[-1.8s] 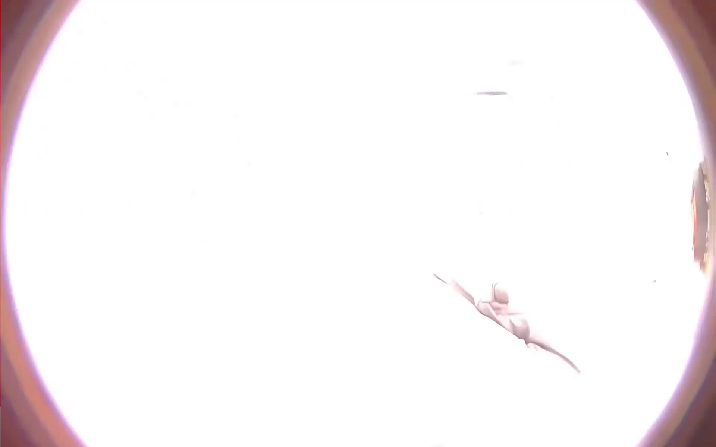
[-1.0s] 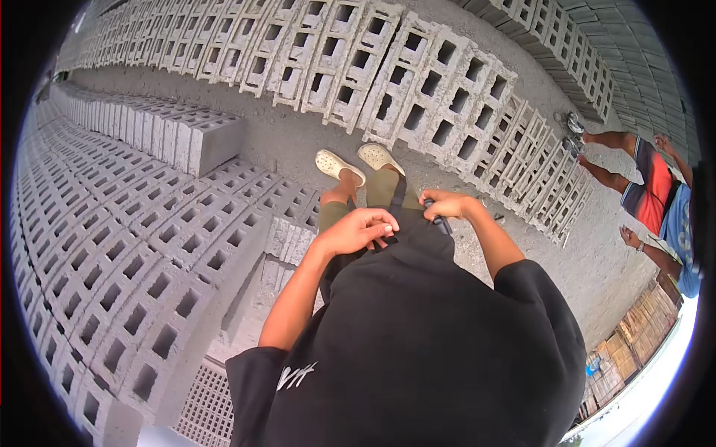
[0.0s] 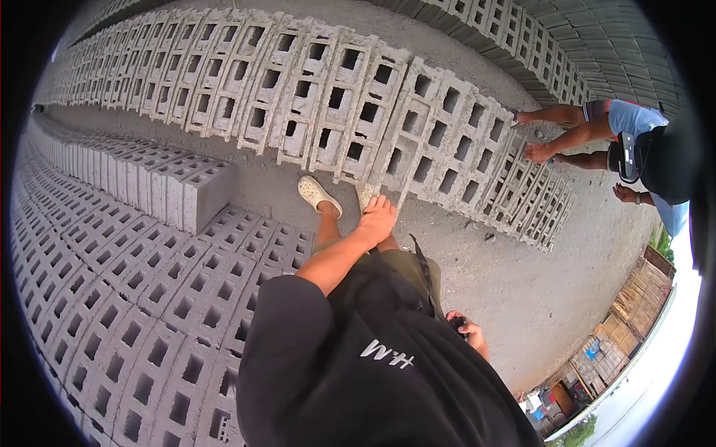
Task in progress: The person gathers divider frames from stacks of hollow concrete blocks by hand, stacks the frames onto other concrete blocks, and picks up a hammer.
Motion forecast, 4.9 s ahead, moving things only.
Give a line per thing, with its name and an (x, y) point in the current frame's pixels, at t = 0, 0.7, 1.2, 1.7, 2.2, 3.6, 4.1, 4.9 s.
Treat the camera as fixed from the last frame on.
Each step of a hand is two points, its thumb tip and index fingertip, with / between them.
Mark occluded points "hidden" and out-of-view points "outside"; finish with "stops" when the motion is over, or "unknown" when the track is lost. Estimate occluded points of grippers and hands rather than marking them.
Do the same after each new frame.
black handheld device: (459, 325) (459, 327) (458, 329) hidden hidden (419, 314) (406, 320) (383, 328)
gray divider frame stack: (396, 129) (385, 126) (389, 139) (392, 123) (373, 128) (209, 200) (286, 31) (280, 88)
left hand: (387, 219)/(386, 213) (351, 187)/(353, 180) (364, 207)/(365, 200) (370, 195)/(375, 188) (332, 184)/(334, 175) (184, 234)/(178, 207) (262, 82)/(261, 67) (279, 160)/(281, 151)
right hand: (460, 331)/(449, 319) (462, 354)/(452, 343) (453, 317)/(441, 301) (438, 321)/(429, 313) (418, 318)/(412, 316) (402, 305)/(395, 289) (377, 306)/(372, 297) (381, 321)/(379, 299)

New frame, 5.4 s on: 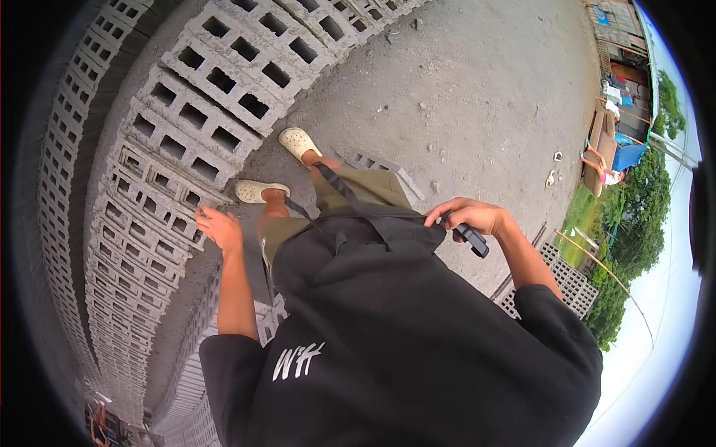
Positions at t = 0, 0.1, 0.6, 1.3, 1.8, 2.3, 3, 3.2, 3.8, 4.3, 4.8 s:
black handheld device: (470, 237) (475, 242) (461, 204) (414, 159) hidden hidden hidden hidden hidden hidden hidden
gray divider frame stack: hidden hidden hidden hidden hidden hidden (139, 246) (139, 246) (139, 246) (143, 224) (154, 215)
left hand: (226, 213)/(202, 204) (259, 192)/(239, 182) (395, 190)/(411, 182) (385, 164)/(393, 151) (390, 159)/(387, 144) (386, 147)/(383, 140) (261, 224)/(259, 231) (262, 272)/(263, 277) (187, 271)/(176, 268) (187, 268)/(181, 264) (176, 286)/(167, 282)
right hand: (451, 229)/(428, 226) (458, 235)/(437, 234) (447, 176)/(435, 183) (422, 162)/(403, 160) (393, 155)/(375, 154) (387, 146)/(379, 144) (381, 172)/(342, 169) (317, 183)/(301, 191) (212, 241)/(203, 233) (201, 249)/(192, 238) (216, 234)/(211, 220)

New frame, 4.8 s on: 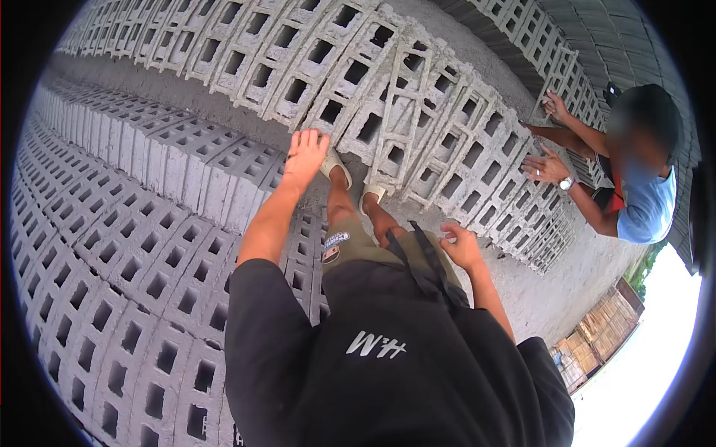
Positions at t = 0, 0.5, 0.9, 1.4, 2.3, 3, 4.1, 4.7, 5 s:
gray divider frame stack: (401, 114) (401, 114) (401, 114) (401, 114) (401, 114) (371, 94) (366, 100) (366, 104) (370, 107)
left hand: (318, 147)/(323, 133) (392, 182)/(393, 173) (281, 129)/(283, 115) (364, 158)/(363, 141) (271, 114)/(262, 104) (402, 190)/(405, 152) (388, 181)/(406, 161) (383, 185)/(404, 167) (375, 197)/(408, 172)
right hand: (442, 239)/(445, 226) (454, 246)/(456, 232) (455, 260)/(458, 249) (460, 253)/(460, 243) (443, 263)/(444, 255) (457, 271)/(458, 263) (419, 199)/(420, 193) (418, 201)/(420, 195) (423, 212)/(425, 208)

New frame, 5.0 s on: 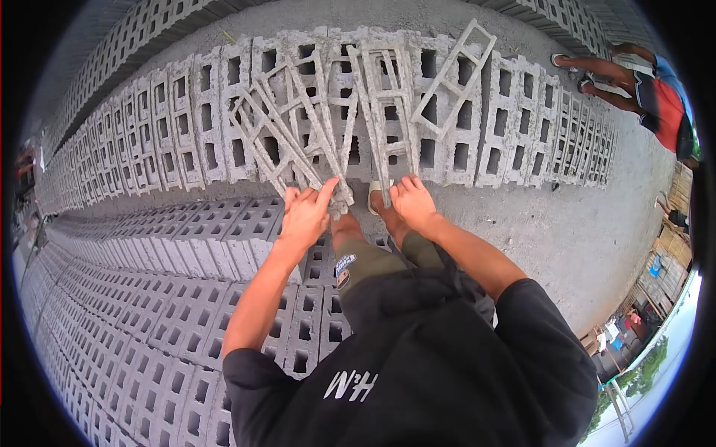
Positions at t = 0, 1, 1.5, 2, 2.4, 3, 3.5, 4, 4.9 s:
gray divider frame stack: (390, 114) (439, 263) (350, 224) (293, 219) (256, 172) (258, 182) (294, 218) (287, 224) (336, 202)
gray divider frame stack: (293, 134) (280, 240) (312, 210) (292, 187) (283, 141) (299, 144) (325, 172) (300, 196) (282, 234)
left hand: (324, 217)/(335, 180) (272, 327)/(288, 273) (299, 268)/(334, 249) (276, 244)/(287, 240) (244, 204)/(181, 199) (203, 232)/(225, 202) (229, 234)/(260, 208) (192, 210)/(220, 196) (209, 243)/(229, 215)
right hand: (400, 200)/(400, 194) (439, 299)/(439, 273) (351, 214)/(354, 228) (243, 209)/(269, 208) (244, 257)/(265, 179) (261, 245)/(255, 180) (274, 285)/(296, 220) (288, 271)/(313, 216) (317, 240)/(352, 186)

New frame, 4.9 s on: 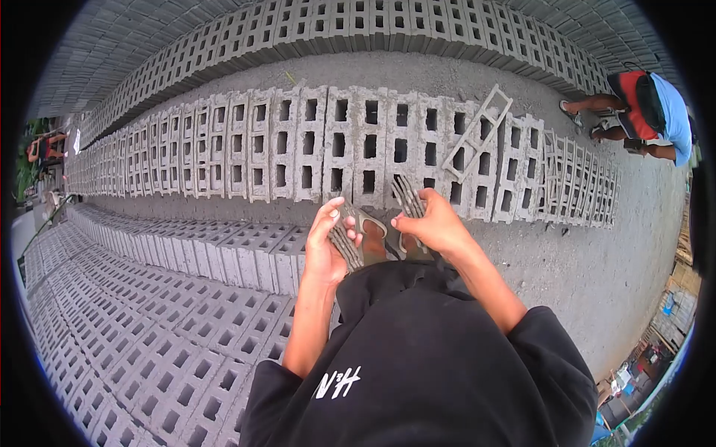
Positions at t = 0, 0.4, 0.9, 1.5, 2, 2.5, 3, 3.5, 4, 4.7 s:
gray divider frame stack: (409, 201) (385, 211) (430, 214) (403, 209) (359, 222) (360, 220) (398, 228) (483, 263) (457, 292) (536, 310)
gray divider frame stack: (346, 240) (365, 228) (430, 214) (403, 209) (359, 222) (360, 220) (398, 228) (485, 259) (457, 290) (537, 309)
left hand: (332, 210)/(342, 199) (345, 200)/(360, 188) (375, 207)/(400, 198) (382, 228)/(380, 201) (348, 241)/(337, 201) (362, 249)/(358, 204) (439, 284)/(440, 230) (520, 344)/(530, 270) (472, 382)/(496, 366) (550, 351)/(563, 330)
right hand: (399, 220)/(417, 195) (388, 222)/(402, 200) (380, 228)/(394, 208) (334, 216)/(346, 191) (384, 210)/(387, 216) (356, 215)/(361, 215) (381, 217)/(380, 206) (466, 246)/(451, 222) (429, 258)/(439, 226) (517, 296)/(521, 285)

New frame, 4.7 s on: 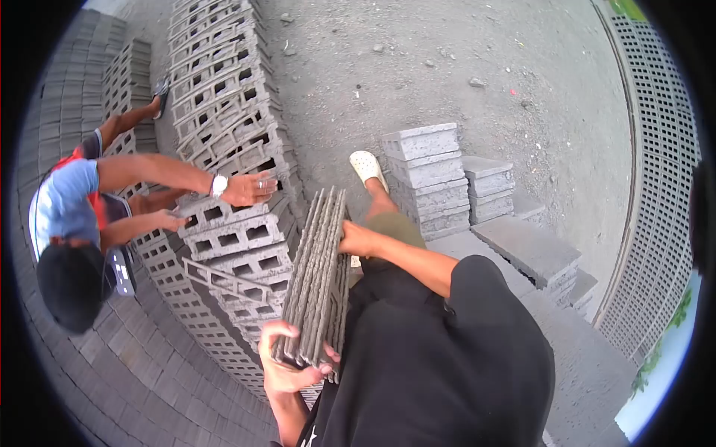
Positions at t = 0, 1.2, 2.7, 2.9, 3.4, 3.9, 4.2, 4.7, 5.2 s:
gray divider frame stack: (315, 279) (435, 145) (322, 256) hidden hidden hidden hidden hidden hidden
gray divider frame stack: (313, 279) (435, 145) (322, 256) hidden hidden hidden hidden hidden hidden
gray divider frame: hidden hidden (315, 353) (315, 353) (315, 353) (314, 349) (313, 350) (316, 356) (322, 368)
left hand: (329, 366)/(293, 323) (396, 153)/(373, 145) (283, 312)/(284, 310) (298, 323)/(302, 318) (382, 360)/(383, 355) (347, 375)/(351, 371) (347, 382)/(351, 380) (347, 389)/(355, 385) (351, 405)/(357, 402)
right hand: (329, 253)/(318, 230) (454, 144)/(465, 145) (316, 224)/(322, 210) (300, 239)/(306, 229) (270, 289)/(274, 284) (315, 391)/(310, 392) (316, 388)/(307, 387) (317, 391)/(310, 392) (319, 402)/(315, 402)

